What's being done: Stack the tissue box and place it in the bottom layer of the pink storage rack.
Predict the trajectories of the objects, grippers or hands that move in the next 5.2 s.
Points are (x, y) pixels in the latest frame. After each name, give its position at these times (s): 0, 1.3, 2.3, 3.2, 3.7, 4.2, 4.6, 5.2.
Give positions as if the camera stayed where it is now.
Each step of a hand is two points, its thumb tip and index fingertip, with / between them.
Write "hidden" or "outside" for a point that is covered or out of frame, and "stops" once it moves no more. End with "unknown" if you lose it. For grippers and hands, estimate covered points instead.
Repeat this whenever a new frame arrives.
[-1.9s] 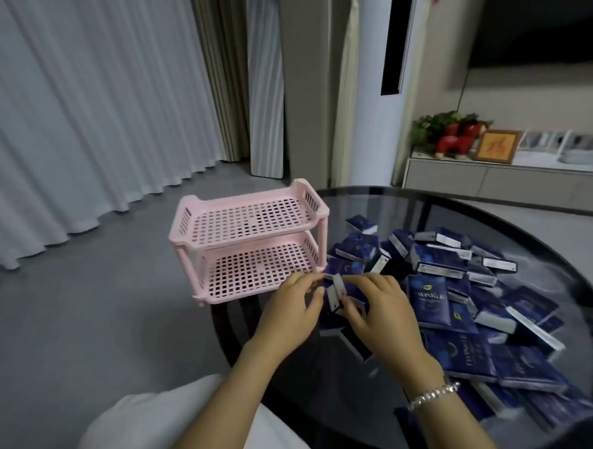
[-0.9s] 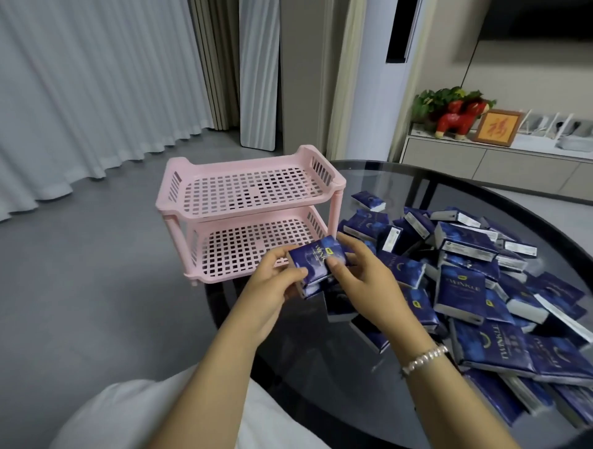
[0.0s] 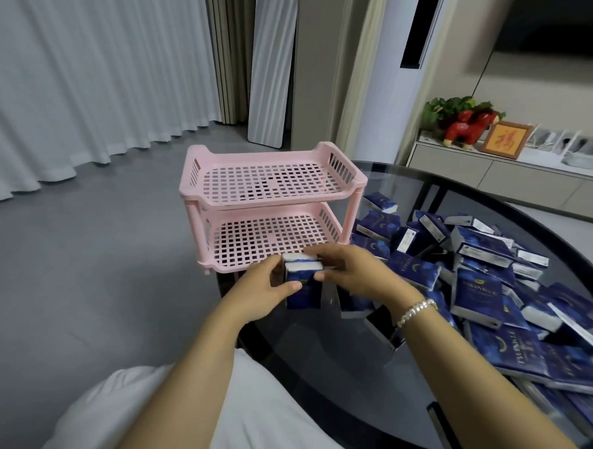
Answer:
pair of blue tissue packs: (302, 280) (286, 268) (299, 266) (310, 213) (309, 212) (309, 211) stops
blue tissue pack: (355, 304) (317, 258) (306, 292) (314, 221) stops
blue tissue pack: hidden hidden (380, 331) (380, 331) (380, 331) (380, 331) (380, 331) (392, 323)
left hand: (300, 280)/(295, 258) (289, 260)/(292, 256) (307, 309)/(294, 247) (315, 225)/(309, 209) (311, 222)/(304, 205) (312, 222)/(300, 208) (327, 273)/(328, 273) (356, 356)/(349, 345)
right hand: (315, 273)/(303, 248) (318, 249)/(320, 259) (316, 294)/(306, 252) (344, 229)/(345, 225) (345, 229)/(344, 224) (343, 233)/(344, 224) (348, 270)/(349, 258) (365, 366)/(365, 333)

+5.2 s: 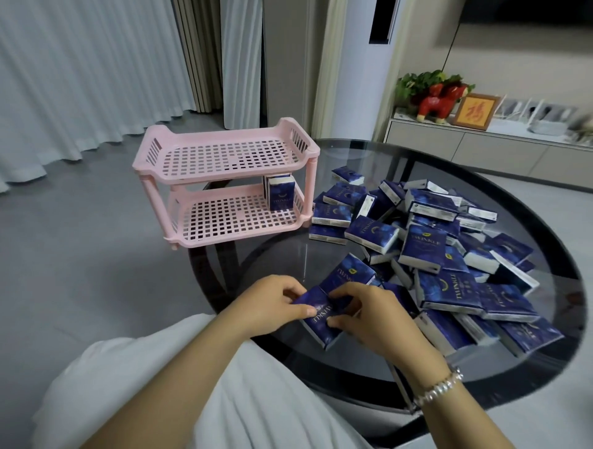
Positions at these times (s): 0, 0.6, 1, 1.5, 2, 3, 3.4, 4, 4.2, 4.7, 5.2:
blue tissue pack: (320, 316) (289, 273) (280, 265) (273, 260) (308, 269) (334, 303) (294, 280) (266, 271) (268, 271) (297, 278) (321, 291)
blue tissue pack: (348, 277) (337, 264) (328, 266) (320, 256) (318, 266) (344, 300) (305, 277) (280, 268) (282, 268) (305, 274) (328, 288)
blue tissue pack: (403, 384) (403, 384) (403, 384) (403, 384) (403, 384) (399, 361) (350, 328) (337, 298) (342, 265) (319, 268) (336, 282)
blue tissue pack: hidden hidden hidden hidden hidden (459, 319) (459, 319) (459, 319) (459, 319) (459, 319) (443, 315)
left hand: (316, 309)/(311, 301) (291, 267)/(276, 260) (285, 263)/(271, 252) (269, 252)/(272, 249) (312, 260)/(314, 255) (338, 292)/(330, 289) (298, 271)/(293, 266) (273, 265)/(261, 255) (278, 267)/(267, 259) (319, 266)/(306, 261) (344, 284)/(329, 275)
right hand: (325, 317)/(326, 290) (336, 264)/(355, 239) (316, 269)/(340, 251) (321, 243)/(330, 239) (320, 247)/(319, 240) (400, 379)/(375, 320) (341, 344)/(337, 289) (321, 296)/(333, 276) (341, 254)/(358, 258) (325, 254)/(309, 264) (422, 299)/(433, 281)

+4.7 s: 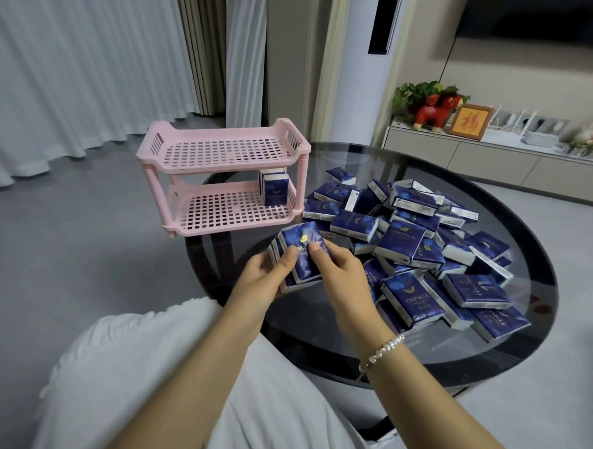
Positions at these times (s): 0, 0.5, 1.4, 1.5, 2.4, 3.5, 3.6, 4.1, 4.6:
blue tissue pack: (283, 259) (309, 274) (293, 275) (294, 273) (272, 239) (261, 189) (269, 185) (272, 175) (278, 172)
blue tissue pack: (290, 256) (315, 273) (301, 275) (300, 273) (275, 249) (266, 194) (271, 190) (274, 179) (279, 176)
blue tissue pack: (304, 252) (324, 268) (312, 273) (310, 271) (278, 258) (269, 200) (274, 195) (275, 185) (280, 181)
blue tissue pack: (411, 298) (413, 294) (358, 281) (346, 276) (284, 282) (272, 222) (275, 217) (275, 202) (276, 197)
left hand: (302, 248)/(293, 247) (326, 268)/(315, 262) (320, 271)/(298, 251) (319, 268)/(297, 246) (284, 300)/(266, 230) (277, 230)/(255, 193) (281, 226)/(264, 191) (277, 211)/(265, 185) (277, 205)/(265, 176)
right hand: (309, 239)/(294, 246) (400, 286)/(411, 271) (348, 269)/(346, 252) (336, 263)/(334, 247) (295, 290)/(281, 227) (303, 200)/(311, 189) (304, 198)/(309, 187) (301, 196)/(300, 192) (304, 196)/(298, 190)

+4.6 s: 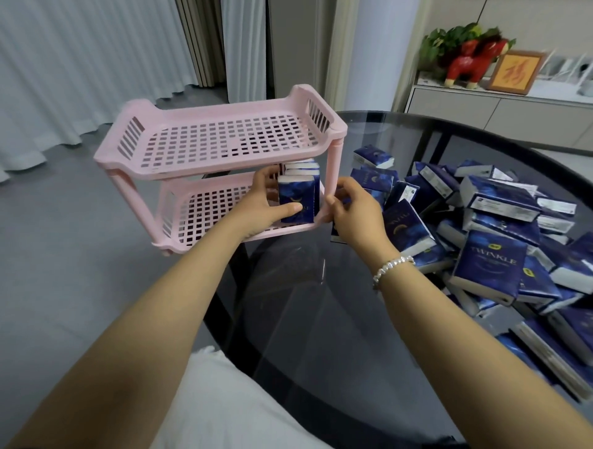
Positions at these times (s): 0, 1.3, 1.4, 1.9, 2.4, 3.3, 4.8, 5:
left hand: (298, 205)/(279, 167) (291, 183)/(284, 159) (298, 193)/(284, 164) (298, 199)/(270, 186) (299, 200)/(282, 194) (291, 154)/(300, 165) (313, 204)/(312, 187) (355, 228)/(357, 227)
right hand: (334, 194)/(326, 185) (312, 192)/(319, 186) (316, 193)/(320, 194) (315, 190)/(325, 192) (318, 190)/(326, 193) (318, 193)/(319, 185) (363, 215)/(365, 192) (404, 241)/(401, 224)

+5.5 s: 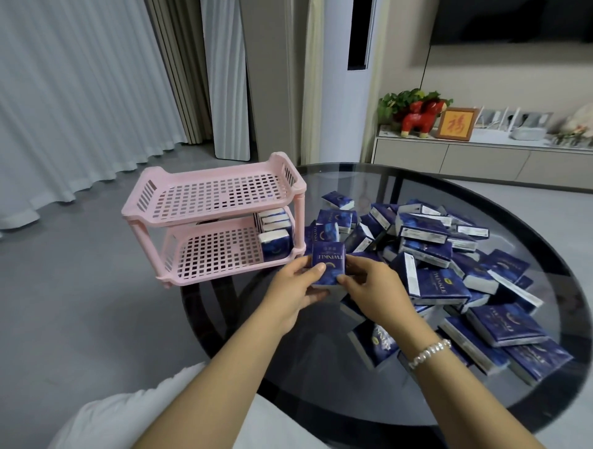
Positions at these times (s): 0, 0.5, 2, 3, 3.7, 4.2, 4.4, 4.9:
blue tissue pack: (327, 264) (319, 277) (309, 292) (302, 301) (285, 294) (303, 303) (302, 300) (313, 284)
blue tissue pack: (404, 275) (395, 279) (315, 288) (311, 297) (292, 288) (312, 304) (310, 306) (315, 300)
blue tissue pack: (374, 343) (374, 343) (374, 343) (364, 350) (353, 304) (329, 300) (324, 310) (323, 325)
left hand: (324, 267)/(327, 257) (312, 277)/(312, 261) (313, 273)/(308, 256) (310, 280)/(303, 269) (288, 271)/(289, 263) (315, 280)/(322, 269) (318, 300)/(314, 265) (322, 342)/(297, 265)
right hand: (337, 274)/(332, 257) (379, 283)/(395, 251) (331, 279)/(323, 265) (349, 347)/(339, 335) (351, 281)/(339, 273) (326, 285)/(324, 270) (326, 301)/(321, 259) (327, 337)/(315, 270)

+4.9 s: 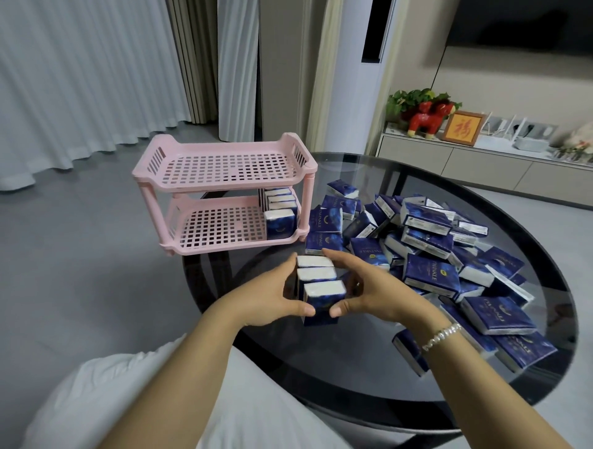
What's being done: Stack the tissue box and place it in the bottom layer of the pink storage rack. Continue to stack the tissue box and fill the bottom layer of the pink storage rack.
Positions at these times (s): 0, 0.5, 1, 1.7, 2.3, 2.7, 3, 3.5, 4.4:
blue tissue pack: (314, 264) (295, 247) (234, 194) hidden hidden hidden hidden hidden hidden
blue tissue pack: (317, 277) (297, 257) (239, 199) hidden hidden hidden hidden hidden hidden
blue tissue pack: (323, 302) (302, 280) (246, 219) (252, 204) stops
blue tissue pack: hidden hidden (356, 280) (356, 280) (356, 280) (356, 280) (356, 280) (364, 286) (330, 303)
blue tissue pack: hidden hidden (433, 342) (433, 342) (433, 342) (433, 342) (433, 342) (417, 346) (376, 325)
left hand: (322, 316)/(301, 244) (301, 291)/(291, 244) (254, 228)/(230, 199) (251, 206)/(244, 186) (255, 209)/(240, 187) (247, 209)/(237, 199) (302, 250)/(307, 250) (371, 289)/(340, 280) (325, 279)/(325, 275)
right hand: (327, 313)/(320, 249) (308, 284)/(301, 236) (290, 223)/(302, 211) (304, 220)/(300, 216) (303, 219)/(303, 213) (299, 216)/(309, 203) (329, 241)/(332, 230) (413, 337)/(415, 318) (363, 341)/(382, 303)

